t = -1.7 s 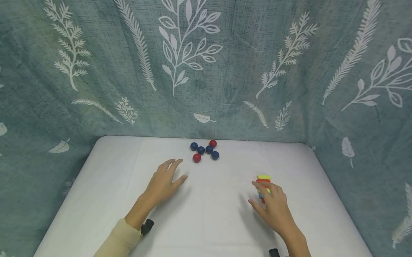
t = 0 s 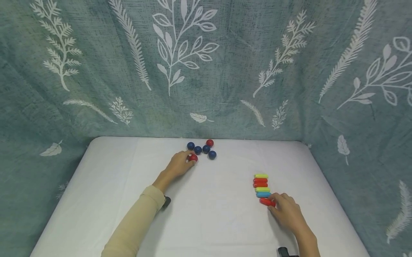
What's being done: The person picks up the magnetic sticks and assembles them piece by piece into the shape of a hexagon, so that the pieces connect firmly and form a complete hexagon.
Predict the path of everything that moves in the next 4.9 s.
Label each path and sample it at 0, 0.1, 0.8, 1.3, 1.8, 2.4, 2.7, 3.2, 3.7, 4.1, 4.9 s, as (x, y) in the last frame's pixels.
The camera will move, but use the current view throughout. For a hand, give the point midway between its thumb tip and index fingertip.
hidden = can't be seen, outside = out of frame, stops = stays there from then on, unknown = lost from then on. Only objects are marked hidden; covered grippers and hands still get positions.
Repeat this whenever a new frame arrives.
red magnetic ball: (193, 158) (193, 158) (179, 176) (172, 193) (172, 194) (171, 194) (171, 195) hidden hidden hidden hidden
red magnetic stick: (267, 202) (267, 203) (241, 196) (217, 189) (198, 186) (184, 190) stops
left hand: (200, 156) (200, 156) (187, 174) (179, 190) (179, 192) (179, 192) (178, 192) (186, 190) stops
right hand: (271, 202) (271, 202) (245, 195) (222, 188) (204, 184) (190, 187) (189, 185) (190, 183) (204, 169) (219, 155) (218, 153)

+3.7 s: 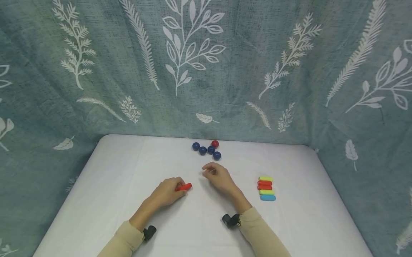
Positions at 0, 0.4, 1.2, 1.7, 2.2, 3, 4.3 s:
dark blue magnetic ball: (217, 156) (217, 156) (217, 155) (215, 158) (207, 173) (196, 182) (194, 185)
right hand: (208, 169) (224, 156) (223, 154) (220, 157) (212, 171) (201, 180) (230, 189)

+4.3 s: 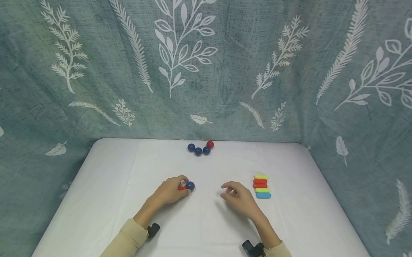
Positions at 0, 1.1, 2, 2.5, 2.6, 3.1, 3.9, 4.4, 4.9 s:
dark blue magnetic ball: (190, 186) (190, 186) (190, 186) (190, 186) (189, 185) (190, 186) (190, 186) (185, 186) (181, 186)
light blue magnetic stick: (263, 196) (263, 195) (262, 197) (238, 193) (233, 192) (213, 185) (201, 185) (196, 186) (189, 186)
right hand: (226, 189) (269, 193) (267, 196) (244, 192) (240, 190) (220, 183) (209, 182) (203, 183) (197, 184)

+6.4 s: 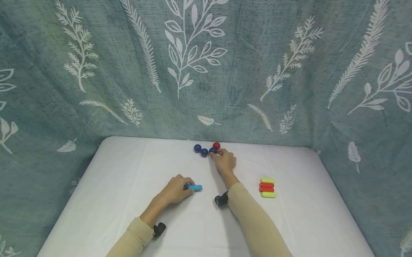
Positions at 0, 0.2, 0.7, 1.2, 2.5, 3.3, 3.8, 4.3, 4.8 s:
dark blue magnetic ball: (212, 151) (213, 151) (216, 161) (213, 183) (205, 188) stops
right hand: (219, 151) (219, 151) (221, 160) (218, 181) (211, 186) (216, 186) (240, 190) (269, 190) (277, 193)

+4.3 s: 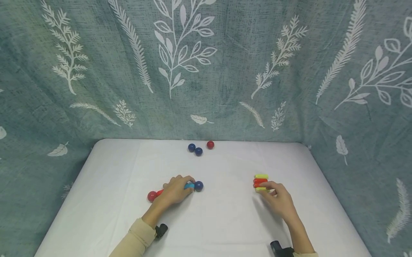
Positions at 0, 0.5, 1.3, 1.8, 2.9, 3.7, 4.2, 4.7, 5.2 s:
red magnetic ball: (152, 196) (152, 196) (152, 196) (152, 196) (151, 197) (157, 216) (174, 225) (183, 228) (183, 229)
red magnetic stick: (160, 192) (160, 192) (160, 192) (159, 193) (159, 193) (165, 204) (174, 210) (178, 215) (177, 216)
light blue magnetic stick: (189, 186) (189, 186) (190, 186) (189, 186) (189, 184) (184, 187) (182, 188) (180, 191) (175, 196)
dark blue magnetic ball: (198, 186) (198, 186) (199, 186) (199, 185) (197, 183) (193, 182) (190, 180) (185, 182) (181, 179)
yellow magnetic stick: (261, 189) (262, 190) (260, 192) (235, 188) (208, 184) (204, 182) (200, 180) (197, 181) (191, 179)
left hand: (199, 184) (199, 184) (199, 184) (199, 184) (198, 181) (185, 187) (184, 189) (186, 186) (194, 179)
right hand: (262, 186) (270, 188) (266, 191) (241, 187) (216, 182) (212, 180) (209, 178) (204, 178) (199, 176)

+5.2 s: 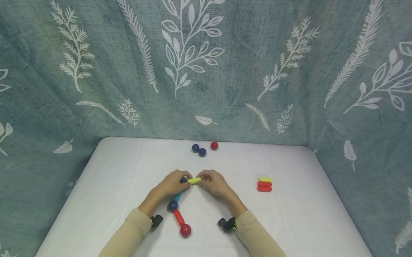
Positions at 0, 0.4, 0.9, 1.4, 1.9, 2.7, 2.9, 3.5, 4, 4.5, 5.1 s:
dark blue magnetic ball: (202, 152) (202, 152) (202, 152) (203, 152) (208, 159) (209, 182) (208, 183) (206, 184) (204, 184) stops
right hand: (203, 178) (203, 176) (212, 154) (208, 151) (213, 157) (214, 179) (213, 180) (211, 181) (209, 182) (209, 180) (253, 184)

